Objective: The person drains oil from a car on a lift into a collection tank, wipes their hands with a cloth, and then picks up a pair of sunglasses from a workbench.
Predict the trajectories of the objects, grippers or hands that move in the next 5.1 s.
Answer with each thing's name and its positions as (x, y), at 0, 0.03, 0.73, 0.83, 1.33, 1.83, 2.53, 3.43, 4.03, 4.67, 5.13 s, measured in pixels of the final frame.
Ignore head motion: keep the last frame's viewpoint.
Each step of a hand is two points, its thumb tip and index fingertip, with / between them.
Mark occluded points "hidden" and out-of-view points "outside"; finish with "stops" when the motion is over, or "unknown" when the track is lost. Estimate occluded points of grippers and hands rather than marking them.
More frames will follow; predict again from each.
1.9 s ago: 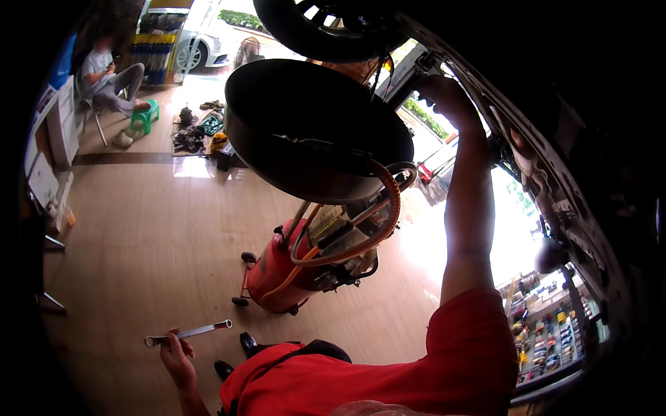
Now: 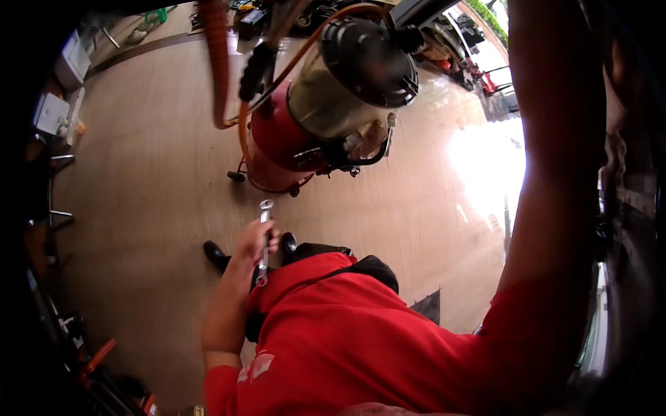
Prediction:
silver box-end wrench: (264, 242) (290, 229) hidden hidden hidden hidden hidden hidden hidden hidden hidden
beige cloth rag: (366, 140) (366, 140) (366, 140) (366, 140) (366, 117) (397, 117) (393, 117) (386, 119) (381, 123) (388, 126) (378, 119)
left hand: (278, 217)/(280, 218) (297, 212)/(297, 213) (340, 156)/(343, 160) (340, 152)/(339, 156) (367, 134)/(357, 131) (404, 114)/(403, 106) (398, 102)/(400, 103) (388, 115)/(384, 113) (384, 121)/(375, 119) (392, 121)/(401, 118) (395, 120)/(391, 111)
right hand: outside (472, 1)/outside outside outside unknown

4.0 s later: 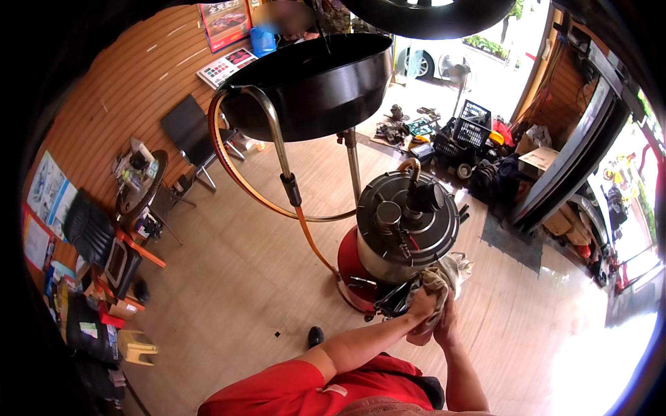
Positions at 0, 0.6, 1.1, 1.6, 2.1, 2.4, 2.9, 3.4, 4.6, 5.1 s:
left hand: (439, 289)/(437, 284) (437, 290)/(448, 291) (434, 289)/(443, 280) (439, 291)/(449, 286) (433, 287)/(440, 286) (430, 283)/(439, 286) (434, 281)/(442, 285) (420, 282)/(424, 276) (452, 282)/(452, 276) (453, 282)/(464, 281)
right hand: (443, 304)/(449, 290) (451, 302)/(452, 291) (442, 299)/(449, 281) (435, 299)/(438, 291) (446, 295)/(446, 285) (435, 299)/(439, 288) (443, 291)/(444, 283) (443, 234)/(447, 231) (446, 289)/(443, 283) (461, 286)/(456, 284)

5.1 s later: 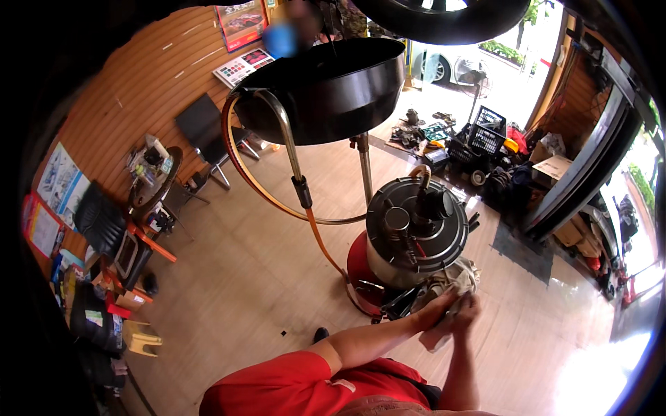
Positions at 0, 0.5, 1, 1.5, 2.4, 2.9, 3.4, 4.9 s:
beige cloth rag: (447, 294) (447, 295) (447, 296) (436, 291) (433, 278) (426, 278) (434, 283) (427, 290)
red wheeled oil drain tank with black basin: (401, 234) (401, 234) (401, 234) (395, 231) (391, 228) (387, 227) (395, 231) (377, 226)
left hand: (457, 292)/(469, 291) (451, 283)/(452, 280) (446, 282)/(450, 275) (412, 331)/(421, 317) (383, 333)/(383, 322) (378, 336)/(378, 324) (339, 340)/(339, 332) (224, 310)/(221, 315)
right hand: (465, 295)/(460, 293) (453, 299)/(454, 291) (456, 291)/(447, 287) (440, 287)/(438, 278) (437, 271)/(440, 262) (433, 267)/(435, 259) (448, 268)/(457, 262) (374, 273)/(398, 280)

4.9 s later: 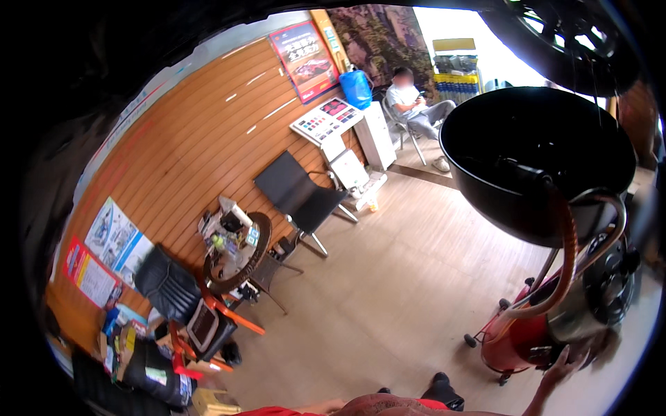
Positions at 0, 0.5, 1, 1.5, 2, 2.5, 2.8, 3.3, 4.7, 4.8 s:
red wheeled oil drain tank with black basin: (562, 296) (551, 314) stops
left hand: (350, 401)/(343, 405) (324, 354)/(320, 351) (342, 351)/(344, 346) (310, 307)/(306, 304) (336, 328)/(344, 324) (319, 314)/(322, 310) (325, 321)/(330, 318) (331, 330)/(333, 326) (403, 386)/(406, 383) (400, 390)/(403, 386)
right hand: (572, 347)/(588, 346) (453, 398)/(476, 396) outside outside outside outside outside outside outside outside

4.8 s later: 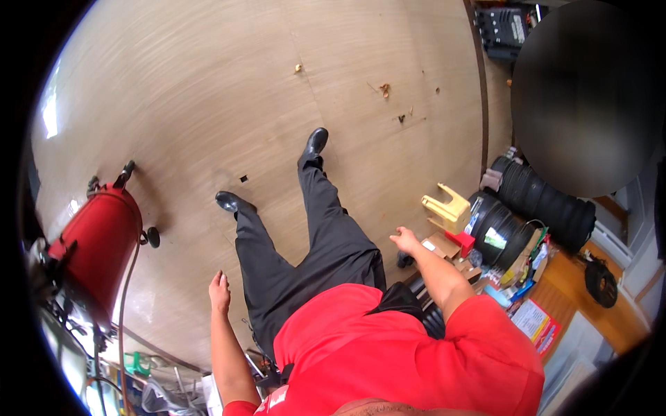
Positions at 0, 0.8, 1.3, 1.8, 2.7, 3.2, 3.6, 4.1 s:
left hand: (224, 276)/(221, 270) (310, 103)/(300, 107) outside outside unknown
right hand: (390, 236)/(398, 230) (454, 142)/(454, 142) (480, 127)/(478, 131) (538, 30)/(537, 33) unknown

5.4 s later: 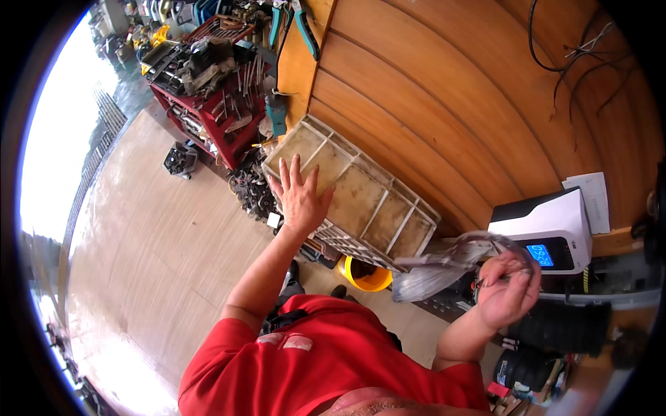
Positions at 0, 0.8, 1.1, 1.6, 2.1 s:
dirty white plastic drawer cabinet: (352, 196) (341, 210) (341, 210) hidden hidden
metal oil filter pliers: (484, 253) (385, 310) (336, 312) outside outside
left hand: (330, 189)/(315, 167) (359, 297)/(369, 284) (326, 319)/(337, 301) outside outside
right hand: (528, 274)/(515, 253) (407, 287)/(397, 289) (339, 280)/(332, 271) (358, 402)/(354, 398) outside

